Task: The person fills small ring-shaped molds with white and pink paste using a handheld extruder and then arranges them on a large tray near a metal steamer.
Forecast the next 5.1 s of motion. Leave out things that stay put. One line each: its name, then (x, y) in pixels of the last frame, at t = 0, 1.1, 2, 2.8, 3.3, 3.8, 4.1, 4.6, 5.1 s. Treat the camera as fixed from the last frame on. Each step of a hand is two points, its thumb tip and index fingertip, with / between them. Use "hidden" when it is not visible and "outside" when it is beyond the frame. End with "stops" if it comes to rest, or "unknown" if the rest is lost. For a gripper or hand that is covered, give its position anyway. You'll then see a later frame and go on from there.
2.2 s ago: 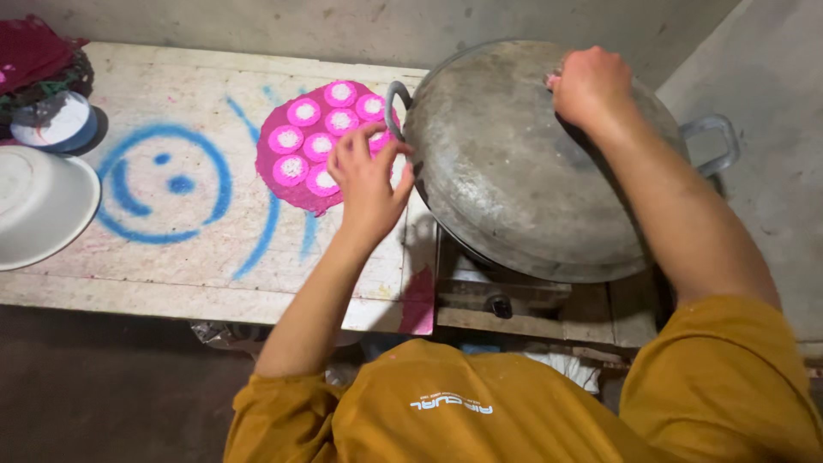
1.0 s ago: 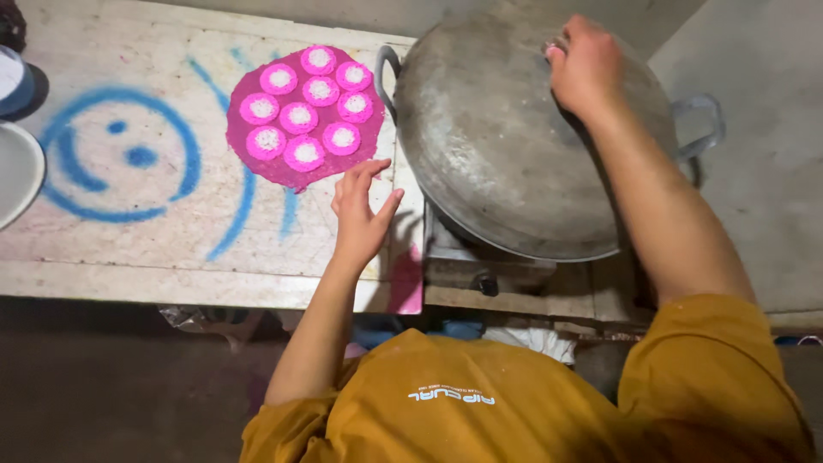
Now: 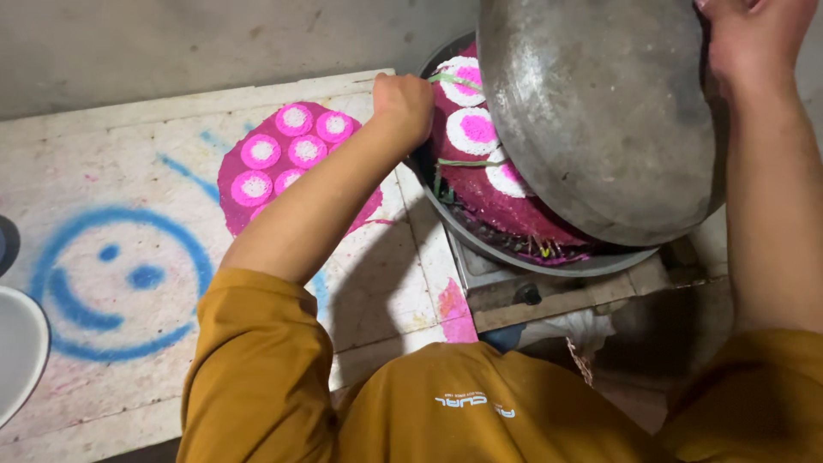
large metal steamer lid: hidden (588, 108) (573, 111) (534, 120) hidden hidden hidden hidden hidden
round woven tray lined with maroon mesh: (24, 213) (24, 213) (24, 213) (24, 213) (24, 213) (24, 213) (24, 213) outside outside
left hand: (419, 112)/(417, 108) (415, 104)/(420, 90) (466, 171)/(450, 122) (377, 353)/(358, 336) outside outside outside outside outside

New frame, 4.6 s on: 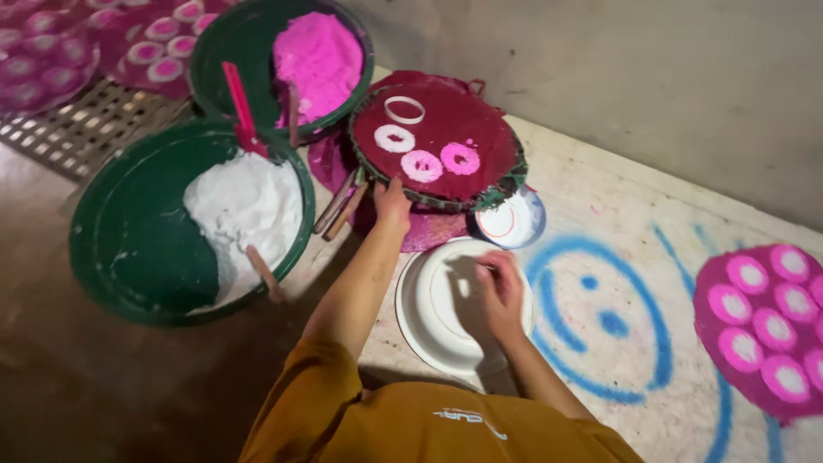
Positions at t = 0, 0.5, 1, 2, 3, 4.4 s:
round woven tray lined with maroon mesh: (436, 139) (491, 202) (482, 283) (472, 297) (481, 261) (481, 261)
wooden extruder with brass nozzle and white plunger: (373, 188) (373, 188) (373, 188) (373, 188) (293, 376) (220, 201)
left hand: (399, 174)/(394, 164) (385, 262)/(391, 238) (379, 296)/(382, 283) (373, 310)/(371, 285) (252, 337)/(271, 311) (145, 225)/(186, 181)
right hand: (481, 270)/(481, 262) (600, 296)/(599, 277) (581, 344)/(606, 339) (422, 212)/(428, 203) (253, 393)/(236, 319) (228, 259)/(212, 232)

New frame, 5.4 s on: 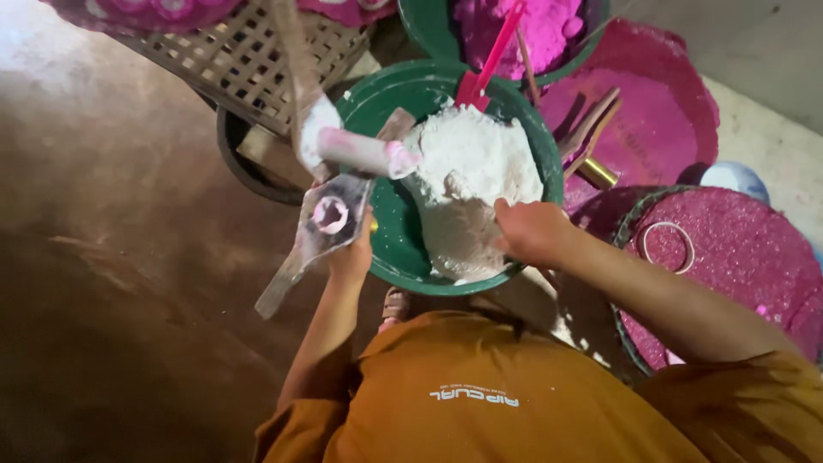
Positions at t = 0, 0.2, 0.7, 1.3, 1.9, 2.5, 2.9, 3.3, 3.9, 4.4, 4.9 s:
wooden extruder with brass nozzle and white plunger: (334, 206) (339, 206) (345, 219) (331, 205) (448, 210) (436, 197) (402, 172) (410, 159) (421, 186) (407, 185) (384, 176)
wooden paste spatula: (499, 221) (510, 214) (503, 236) (493, 271) (494, 202) (478, 215) (467, 147) (500, 179) (454, 188) (481, 189) (463, 196)
left hand: (366, 210)/(362, 201) (373, 210)/(364, 194) (379, 221)/(363, 201) (367, 202)/(345, 178) (460, 231)/(447, 177) (462, 224)/(448, 158) (422, 165)/(395, 125) (428, 153)/(402, 117) (432, 201)/(431, 158) (423, 217)/(416, 166) (401, 199)/(392, 150)
right hand: (505, 235)/(513, 206) (521, 217)/(525, 212) (423, 196)/(422, 195) (521, 275)/(510, 273) (540, 216)/(510, 206) (503, 231)/(491, 208) (497, 201)/(472, 151) (513, 222)/(507, 193) (489, 213)/(482, 202) (548, 207)/(531, 194) (514, 223)/(502, 203)

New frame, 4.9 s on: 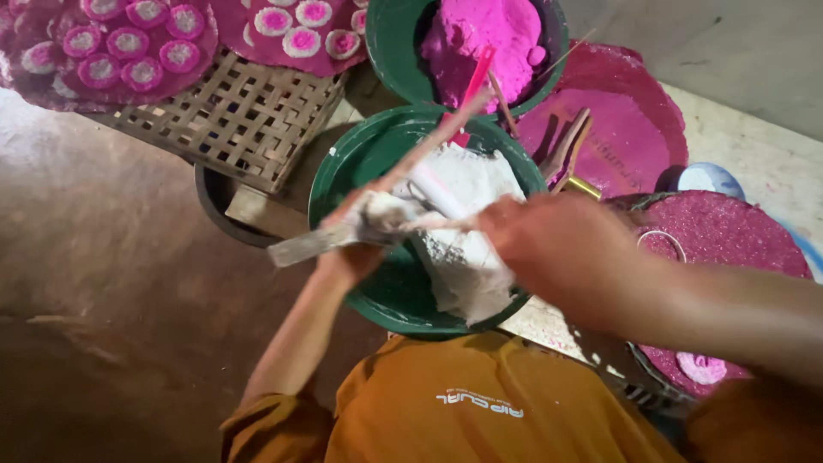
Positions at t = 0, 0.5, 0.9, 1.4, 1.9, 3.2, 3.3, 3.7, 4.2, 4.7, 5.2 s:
round woven tray lined with maroon mesh: (715, 293) (715, 293) (715, 293) (715, 293) (715, 293) (715, 293) (715, 293) (715, 293) (715, 293) (685, 291) (728, 293)
small white ring mold: (660, 252) (660, 252) (660, 252) (660, 252) (660, 252) (660, 252) (660, 252) (660, 252) (660, 252) (660, 252) (692, 299)
wooden extruder with brass nozzle and white plunger: (382, 213) (356, 185) (345, 151) (339, 142) (512, 273) outside outside outside outside outside outside
wooden paste spatula: (463, 224) (458, 210) (412, 248) (412, 256) hidden (522, 295) stops
left hand: (402, 233)/(385, 188) (375, 198)/(367, 153) (365, 158)/(339, 115) (356, 155)/(340, 131) (483, 309)/(512, 272) outside outside outside outside (615, 238)/(610, 220) (680, 327)/(686, 321)
right hand: (517, 245)/(503, 227) (502, 233)/(481, 208) (432, 269)/(420, 242) (428, 280)/(418, 253) (650, 218)/(626, 155) outside outside outside outside outside outside

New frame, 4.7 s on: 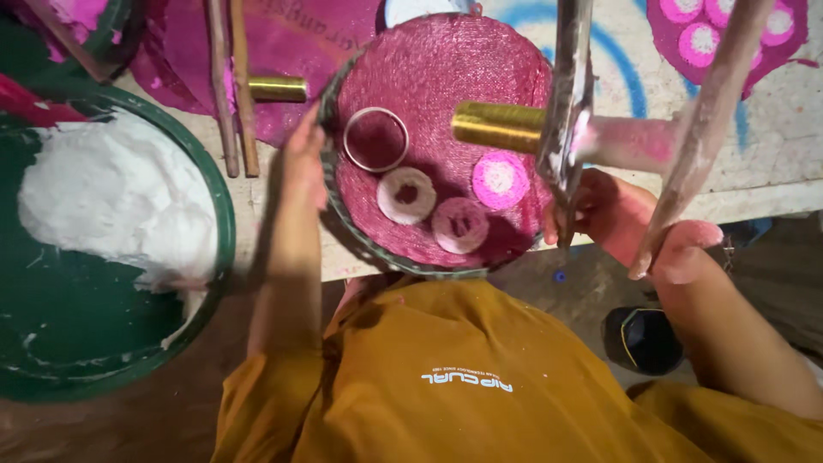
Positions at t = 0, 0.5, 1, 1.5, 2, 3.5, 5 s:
small white ring mold: (375, 139) (385, 179) (371, 183) (371, 183) (371, 183) (366, 114) (373, 119)
wooden extruder with brass nozzle and white plunger: (598, 135) (653, 120) (464, 177) (403, 155) (405, 149) (573, 131) (377, 89)
left hand: (321, 132)/(319, 108) (385, 215)/(387, 207) (278, 113)/(353, 83) (242, 83)/(273, 78) (270, 87)/(300, 86) (390, 153)/(354, 58) (225, 21)/(267, 37)
right hand: (733, 233)/(551, 196) (730, 248)/(590, 172) (559, 204)/(490, 219) (470, 167)/(478, 214) (445, 166)/(465, 190) (638, 175)/(521, 163) (416, 100)/(438, 121)

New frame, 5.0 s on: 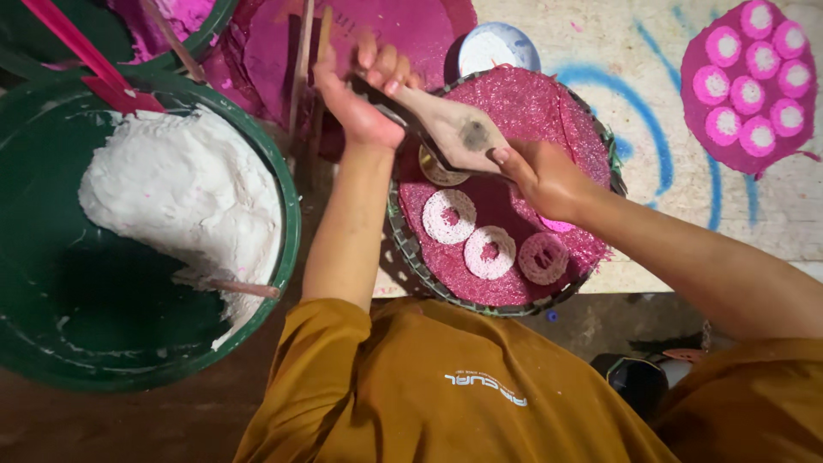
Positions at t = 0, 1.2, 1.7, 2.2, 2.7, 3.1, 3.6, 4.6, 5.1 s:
small white ring mold: (445, 158) (510, 187) (504, 193) stops
wooden extruder with brass nozzle and white plunger: (459, 134) (698, 211) (590, 201) (535, 183) (581, 175) (629, 156) outside (98, 291) (98, 278)
left hand: (328, 52)/(365, 72) (517, 220)/(520, 148) (536, 91)/(562, 92) (447, 98)/(453, 123) (528, 135)/(502, 118) (526, 201)/(513, 143) outside (98, 354)/(116, 322) (100, 332)/(115, 314)
right hand: (495, 150)/(503, 168) (743, 263)/(654, 246) (634, 215)/(613, 264) (576, 201)/(568, 206) (627, 198)/(622, 221) (644, 202)/(627, 208) outside (74, 348)/outside (118, 319)/outside

